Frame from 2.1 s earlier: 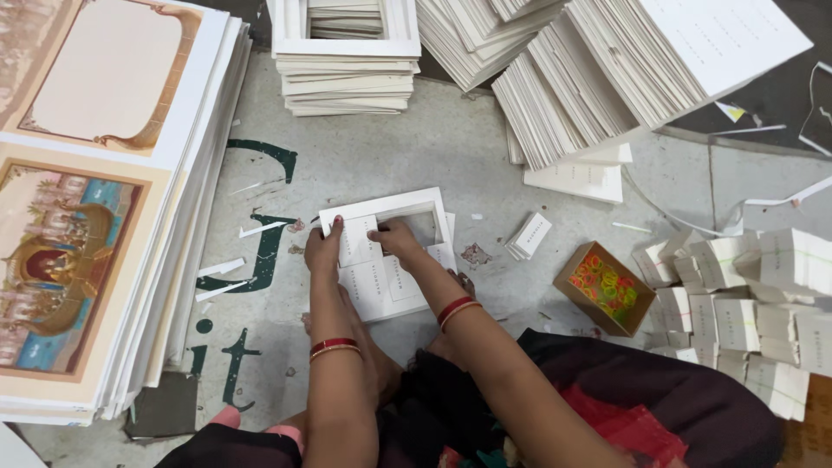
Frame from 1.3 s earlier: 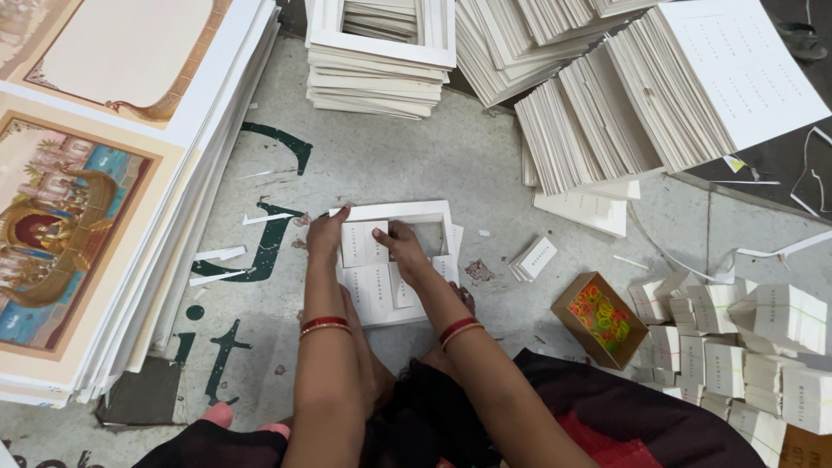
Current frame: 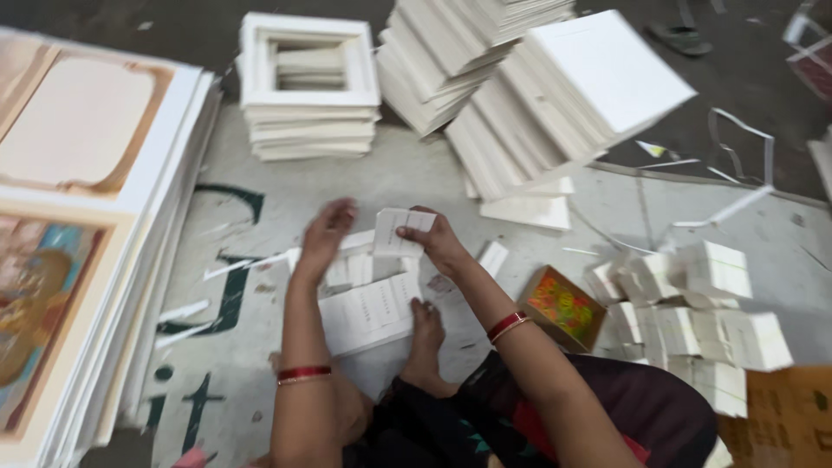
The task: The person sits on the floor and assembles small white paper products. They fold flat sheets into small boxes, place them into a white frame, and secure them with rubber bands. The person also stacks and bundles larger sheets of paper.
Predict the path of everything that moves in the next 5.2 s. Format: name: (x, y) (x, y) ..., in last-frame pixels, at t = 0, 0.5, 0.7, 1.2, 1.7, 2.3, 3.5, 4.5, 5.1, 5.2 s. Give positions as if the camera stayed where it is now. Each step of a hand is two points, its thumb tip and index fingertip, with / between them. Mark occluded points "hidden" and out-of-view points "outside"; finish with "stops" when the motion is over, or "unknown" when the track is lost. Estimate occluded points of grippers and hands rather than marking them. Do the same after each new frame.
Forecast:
thick stack of small white cards: (403, 233) (434, 242) (428, 238) (400, 231) (408, 230) (405, 244) (433, 246) (477, 273) (464, 270) (461, 263)
left hand: (352, 216)/(350, 202) (410, 230)/(420, 230) (404, 223)/(415, 224) (391, 224)/(383, 223) (379, 221)/(396, 216) (395, 242)/(387, 236) (439, 258)/(419, 224) (491, 257)/(486, 267) (462, 294)/(469, 252) (459, 292)/(463, 233)
right hand: (397, 232)/(400, 221) (425, 251)/(432, 235) (421, 245)/(427, 227) (413, 231)/(420, 223) (435, 224)/(420, 214) (413, 237)/(407, 227) (432, 258)/(439, 234) (484, 265)/(476, 274) (463, 295)/(466, 254) (456, 295)/(472, 239)

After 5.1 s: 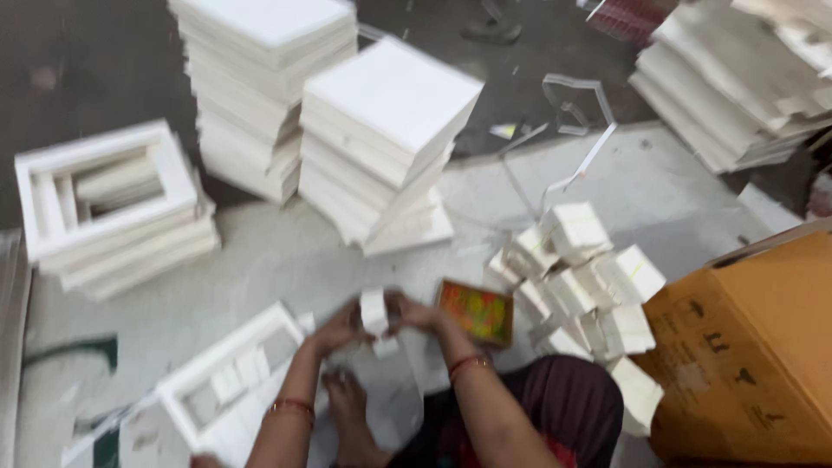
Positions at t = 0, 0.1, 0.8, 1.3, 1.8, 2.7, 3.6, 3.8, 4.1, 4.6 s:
thick stack of small white cards: (374, 312) (369, 307) (366, 316) (369, 317) (331, 302) (336, 308) (325, 311) (322, 307) (343, 317) (330, 326)
left hand: (378, 339)/(373, 292) (375, 338)/(359, 278) (373, 341)/(353, 288) (376, 346)/(354, 293) (337, 316)/(329, 297) (376, 343)/(319, 275) (369, 327)/(311, 286) (362, 330)/(310, 293) (379, 339)/(326, 295) (318, 331)/(332, 308)
right hand: (383, 338)/(374, 294) (377, 340)/(371, 278) (365, 339)/(366, 293) (372, 345)/(367, 298) (340, 326)/(350, 300) (362, 286)/(340, 260) (324, 338)/(323, 280) (404, 258)/(378, 232) (363, 294)/(344, 283) (432, 268)/(440, 270)

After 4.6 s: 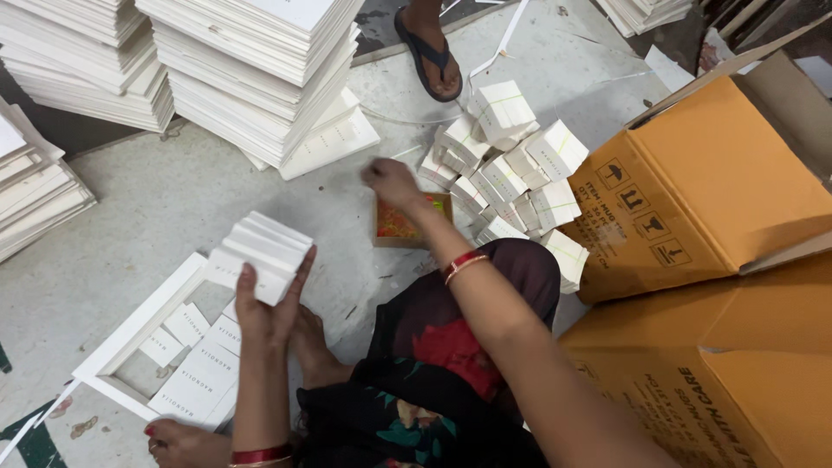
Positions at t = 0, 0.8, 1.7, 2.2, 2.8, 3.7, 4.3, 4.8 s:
thick stack of small white cards: (260, 256) (256, 252) (277, 268) (311, 282) (366, 259) (272, 257) (352, 250) (357, 261)
red rubber band: hidden hidden (309, 215) (348, 231) (353, 241) (302, 249) (348, 245) (338, 250)
left hand: (247, 264)/(258, 237) (242, 270)/(263, 227) (257, 314)/(274, 257) (303, 334)/(310, 253) (380, 290)/(351, 238) (230, 296)/(268, 220) (376, 292)/(324, 211) (371, 311)/(345, 222)
right hand: (361, 175)/(370, 176) (403, 194)/(403, 195) (307, 217)/(307, 220) (361, 194)/(370, 208) (348, 242)/(341, 248) (349, 158)/(363, 198) (341, 201)/(337, 214) (364, 166)/(361, 206)

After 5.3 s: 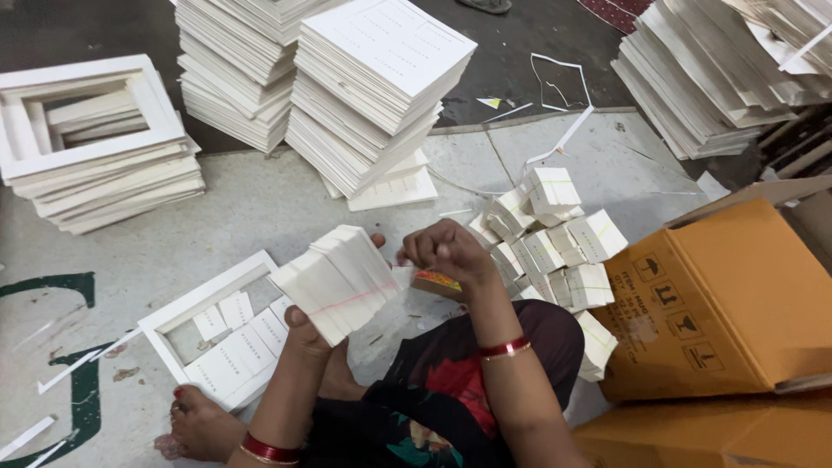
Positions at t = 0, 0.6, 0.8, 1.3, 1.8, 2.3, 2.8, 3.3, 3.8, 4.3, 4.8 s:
thick stack of small white cards: (335, 283) (396, 333) (419, 319) (363, 330) (333, 319) (442, 307) (430, 278) (409, 270) (380, 256) (349, 242) (371, 268)
red rubber band: (358, 295) (379, 318) (385, 326) (389, 298) (351, 319) (427, 319) (430, 282) (420, 277) (386, 259) hidden hidden
left hand: (305, 314)/(361, 236) (379, 404)/(415, 276) (412, 374)/(425, 273) (299, 374)/(371, 269) (287, 384)/(344, 253) (454, 354)/(440, 273) (456, 315)/(414, 258) (440, 301)/(398, 244) (407, 273)/(361, 236) (367, 273)/(335, 226) (380, 295)/(349, 251)
right hand: (442, 254)/(433, 268) (429, 256)/(467, 245) (411, 256)/(448, 248) (412, 266)/(449, 258) (473, 233)/(450, 260) (484, 244)/(441, 265) (441, 283)/(429, 268) (434, 286)/(417, 269) (421, 281)/(418, 268) (401, 253)/(399, 235) (390, 255)/(379, 250)

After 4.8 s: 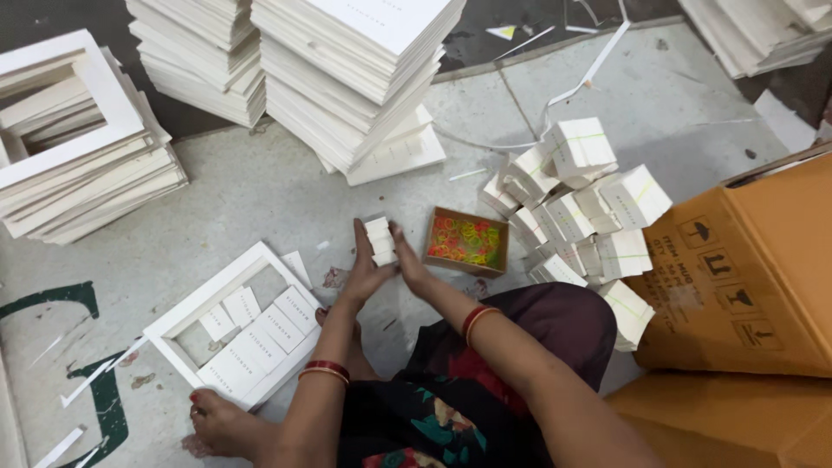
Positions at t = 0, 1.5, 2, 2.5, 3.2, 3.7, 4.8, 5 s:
thick stack of small white cards: (380, 242) (374, 233) (402, 204) (430, 175) stops
single white card: (242, 307) (242, 307) (242, 307) (242, 307) (242, 307) (243, 300) (272, 240) (277, 231)
left hand: (393, 267)/(356, 222) (207, 249)/(201, 231) (95, 279)/(99, 274) (235, 319)/(196, 285) (235, 294)/(224, 275) (225, 297)/(225, 275) (245, 295)/(228, 279) (253, 286)/(229, 301)
right hand: (400, 225)/(388, 217) (374, 252)/(380, 199) (378, 188)/(391, 165) (316, 259)/(305, 227) (321, 274)/(298, 248) (267, 293)/(258, 291) (249, 323)/(270, 274) (243, 325)/(259, 278)

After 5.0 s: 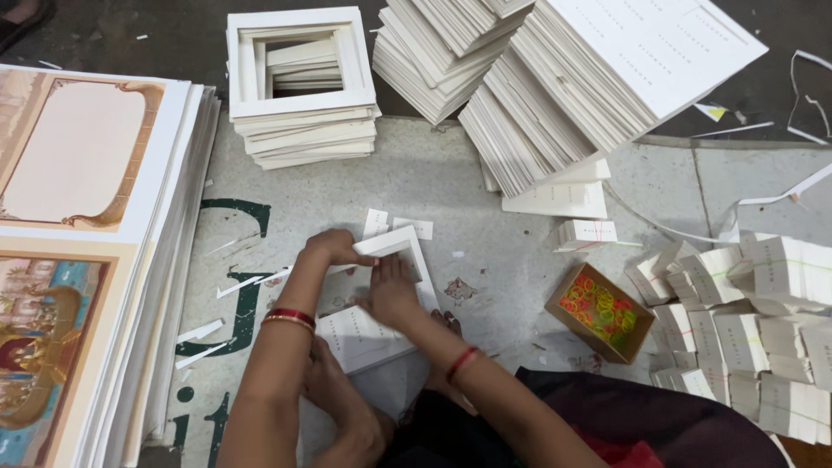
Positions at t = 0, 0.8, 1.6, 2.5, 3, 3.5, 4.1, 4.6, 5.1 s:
single white card: (413, 227) (413, 227) (374, 186) stops
left hand: (376, 268)/(349, 271) (370, 271)/(352, 274) (374, 270)/(367, 254) (429, 297)/(414, 279) (424, 308)/(411, 288) (416, 315)/(411, 276) (405, 315)/(400, 291) (405, 313)/(400, 290) (405, 308)/(399, 285)
right hand: (353, 298)/(379, 261) (394, 183)/(395, 217) (421, 212)/(420, 225) (415, 258)/(417, 271) (414, 267)/(417, 264) (416, 299)/(409, 279) (421, 302)/(418, 286) (421, 300)/(420, 285) (428, 301)/(422, 284)

